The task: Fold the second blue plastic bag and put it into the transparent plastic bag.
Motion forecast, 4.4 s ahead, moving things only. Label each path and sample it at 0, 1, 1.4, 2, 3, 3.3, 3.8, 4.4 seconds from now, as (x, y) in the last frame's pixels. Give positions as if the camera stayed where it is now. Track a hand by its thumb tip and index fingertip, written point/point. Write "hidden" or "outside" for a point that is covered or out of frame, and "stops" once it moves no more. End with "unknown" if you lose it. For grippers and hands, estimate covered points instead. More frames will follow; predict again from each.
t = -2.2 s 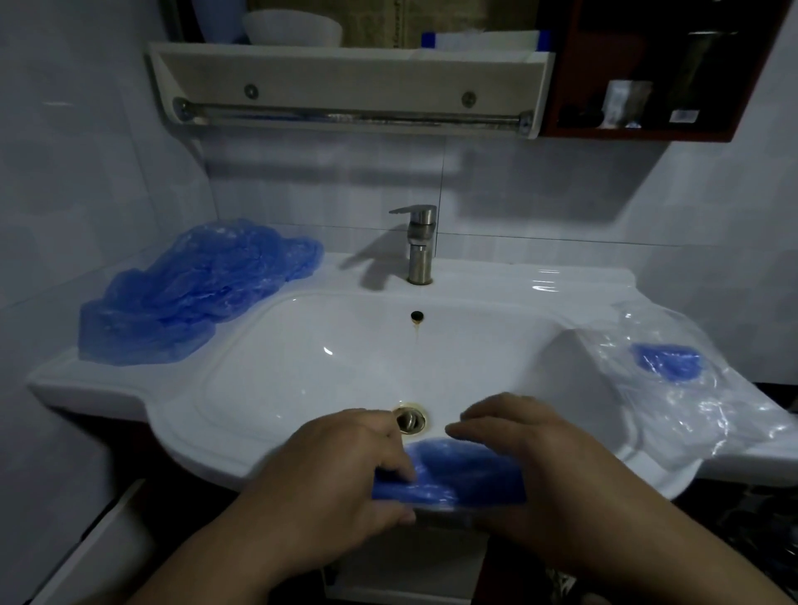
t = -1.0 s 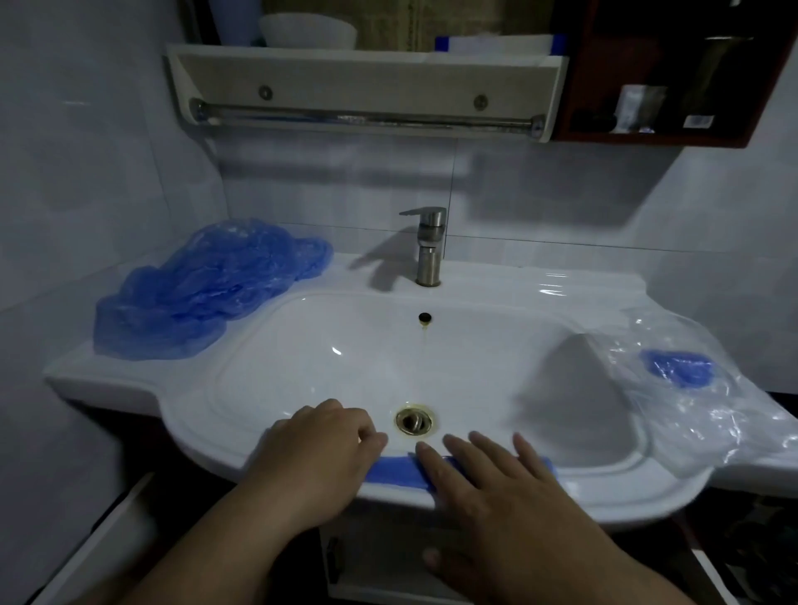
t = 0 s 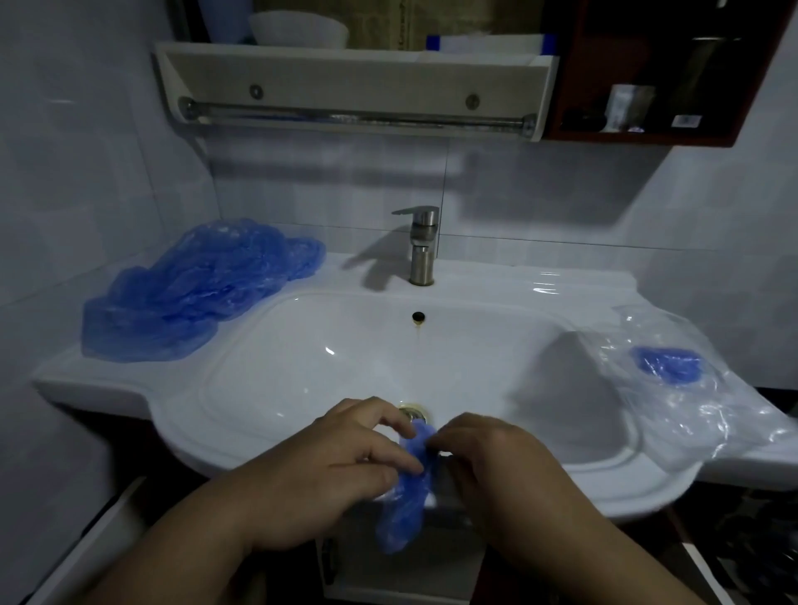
blue plastic bag: (409, 486) (419, 469) (425, 436) (422, 452) (430, 450) (433, 442) (431, 457) (424, 446)
left hand: (407, 473)/(436, 475) (421, 466)/(426, 463) (433, 468)/(439, 487) (410, 457)/(420, 451) (429, 506)/(433, 467) (433, 460)/(428, 473) (431, 466)/(436, 470) (427, 464)/(429, 469)
right hand: (425, 451)/(402, 440) (416, 486)/(422, 479) (427, 474)/(426, 482) (415, 456)/(434, 456) (435, 472)/(438, 489) (440, 461)/(453, 480) (437, 491)/(440, 490) (426, 469)/(433, 477)

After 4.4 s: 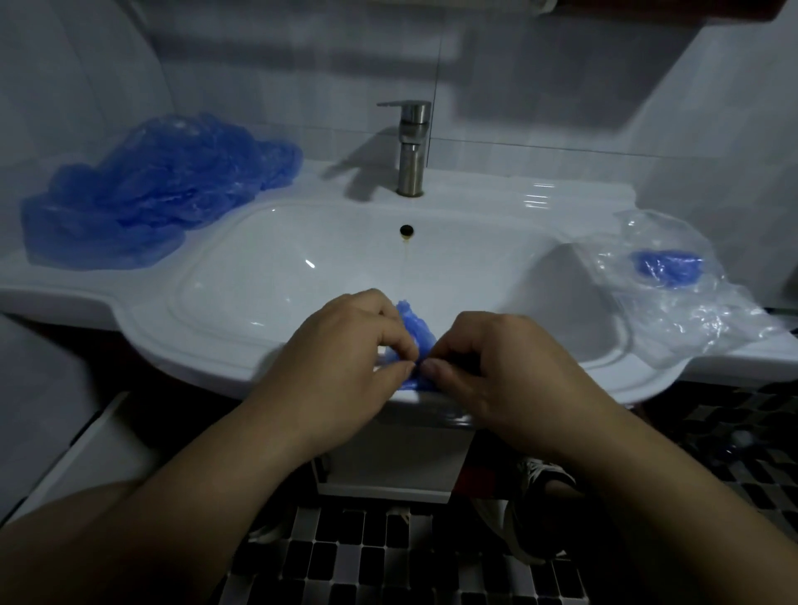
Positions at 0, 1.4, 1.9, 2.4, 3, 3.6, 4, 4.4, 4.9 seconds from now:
blue plastic bag: (415, 347) (413, 370) (411, 369) (415, 370) (707, 242) (666, 269) (665, 270) (676, 249) (547, 209)
transparent plastic bag: (665, 257) (665, 257) (665, 257) (665, 257) (665, 257) (665, 257) (665, 257) (671, 219) (457, 273)
left hand: (419, 364)/(421, 369) (402, 358)/(406, 365) (406, 359)/(409, 358) (412, 345)/(417, 355) (450, 295)/(463, 251) (443, 286)/(456, 263) (591, 244)/(570, 229) (639, 214)/(607, 186) (424, 269)/(437, 264)
right hand: (418, 368)/(425, 377) (415, 357)/(421, 363) (418, 360)/(424, 374) (419, 353)/(414, 353) (726, 242)/(714, 260) (683, 274)/(684, 295) (682, 278)/(697, 305) (690, 241)/(675, 243) (559, 223)/(553, 212)

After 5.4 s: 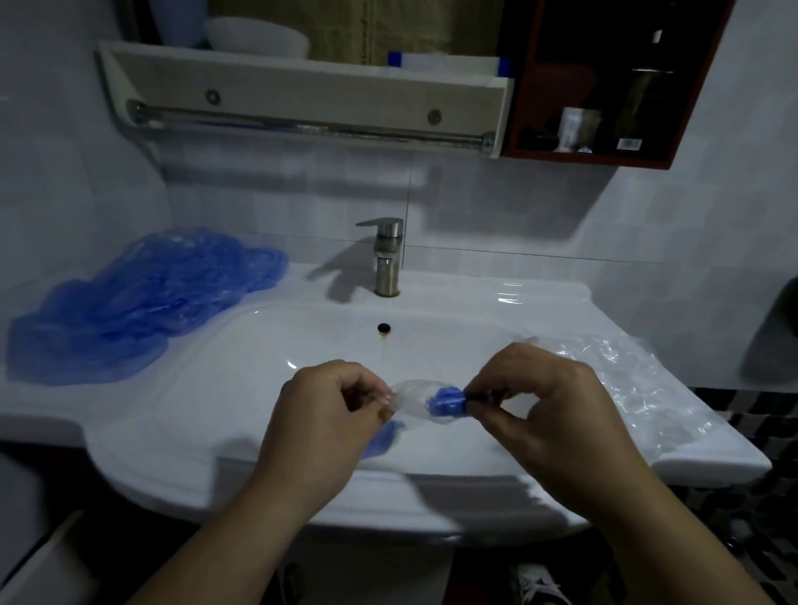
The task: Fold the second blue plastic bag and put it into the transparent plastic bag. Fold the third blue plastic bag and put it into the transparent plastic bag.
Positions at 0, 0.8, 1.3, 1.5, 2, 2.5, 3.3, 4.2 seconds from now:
blue plastic bag: (448, 402) (418, 394) (412, 433) (406, 430) (405, 414) (480, 362) (619, 364) (619, 364)
transparent plastic bag: (401, 413) (403, 426) (411, 438) (408, 433) (414, 405) (485, 353) (615, 371) (615, 371)
left hand: (391, 399)/(389, 403) (419, 393)/(430, 381) (427, 385)/(450, 376) (418, 377)/(441, 367) (436, 422)/(428, 379) (413, 358)/(414, 353) (345, 371)/(345, 352) (130, 324)/(126, 298)
right hand: (466, 403)/(464, 400) (451, 402)/(421, 392) (416, 440)/(404, 419) (411, 440)/(406, 423) (443, 402)/(437, 396) (506, 372)/(506, 370) (447, 383)/(440, 365) (377, 404)/(366, 406)

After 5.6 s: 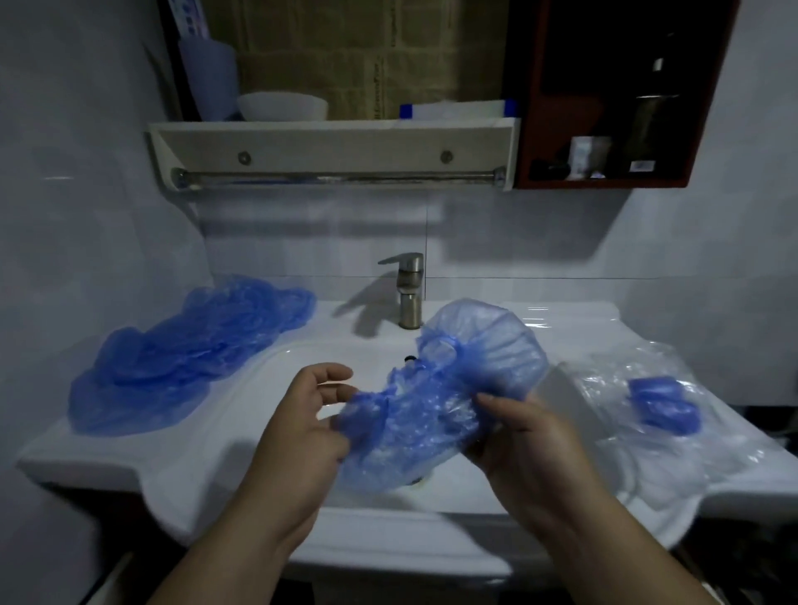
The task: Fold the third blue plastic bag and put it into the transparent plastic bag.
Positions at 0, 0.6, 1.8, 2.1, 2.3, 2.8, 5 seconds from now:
blue plastic bag: (439, 393) (435, 420) (395, 472) (397, 520) (411, 552) (417, 476) (431, 512)
left hand: (349, 444)/(360, 379) (412, 445)/(386, 397) (325, 382)/(326, 368) (359, 404)/(357, 377) (389, 421)/(392, 384) (365, 422)/(377, 424) (379, 540)/(386, 529)
right hand: (470, 407)/(450, 371) (450, 416)/(445, 391) (478, 406)/(450, 403) (488, 374)/(466, 384) (398, 500)/(381, 452) (427, 431)/(426, 448) (511, 555)/(494, 555)

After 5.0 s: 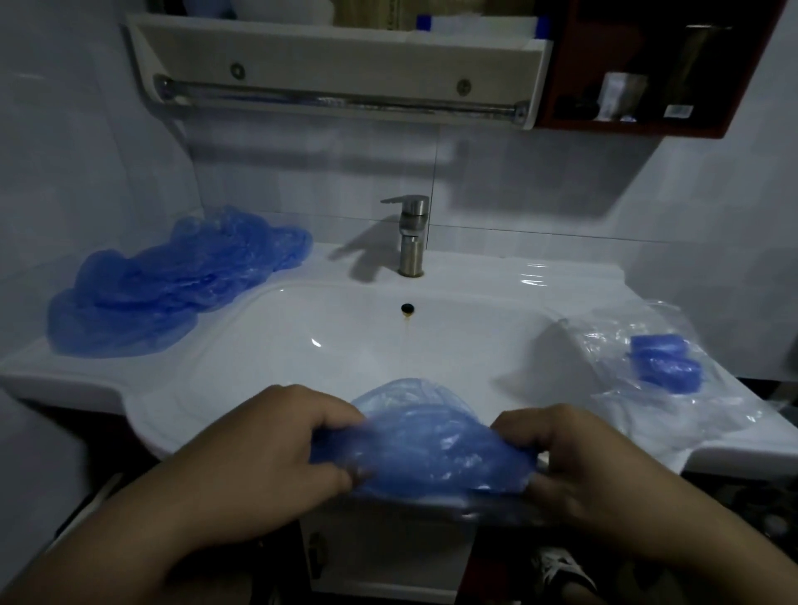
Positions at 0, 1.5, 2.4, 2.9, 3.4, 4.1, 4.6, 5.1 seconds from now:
blue plastic bag: (424, 447) (354, 456) (422, 482) (429, 478) (425, 461) (379, 462) (366, 460) (431, 472)
left hand: (369, 470)/(376, 460) (345, 406)/(339, 375) (430, 549)/(425, 418) (416, 518)/(417, 400) (389, 473)/(372, 465) (364, 434)/(361, 426) (298, 396)/(307, 375) (409, 514)/(411, 459)
right hand: (504, 491)/(486, 491) (353, 447)/(370, 451) (428, 453)/(420, 440) (459, 510)/(425, 444) (473, 466)/(476, 479) (407, 483)/(380, 457) (402, 523)/(384, 419) (445, 519)/(420, 441)

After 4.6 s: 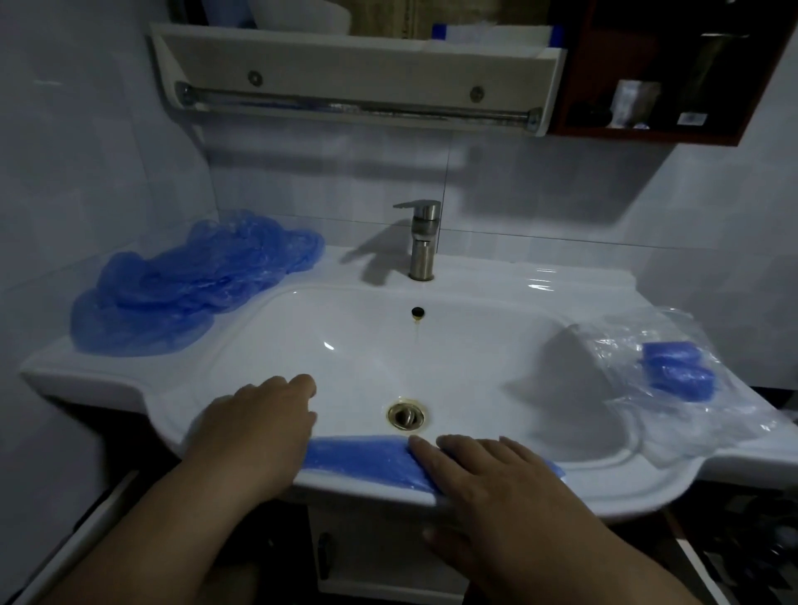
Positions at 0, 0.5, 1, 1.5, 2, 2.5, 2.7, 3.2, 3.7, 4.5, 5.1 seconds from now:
blue plastic bag: (380, 462) (445, 474) (443, 469) (512, 457) (386, 462) (404, 504) (409, 501) (443, 474) (440, 474) (440, 456) (433, 432)
left hand: (314, 397)/(322, 377) (424, 515)/(425, 461) (413, 451)/(409, 461) (390, 435)/(385, 444) (303, 401)/(318, 398) (409, 469)/(443, 468) (425, 467)/(454, 459) (420, 491)/(454, 466) (445, 461)/(451, 466) (433, 459)/(432, 447) (456, 486)/(450, 474)
right hand: (418, 524)/(399, 422) (459, 521)/(434, 444) (479, 454)/(467, 456) (397, 526)/(376, 449) (452, 476)/(422, 426) (451, 440)/(429, 387) (464, 432)/(440, 418) (441, 503)/(445, 504) (438, 495)/(472, 506) (440, 458)/(449, 443) (445, 477)/(439, 482)

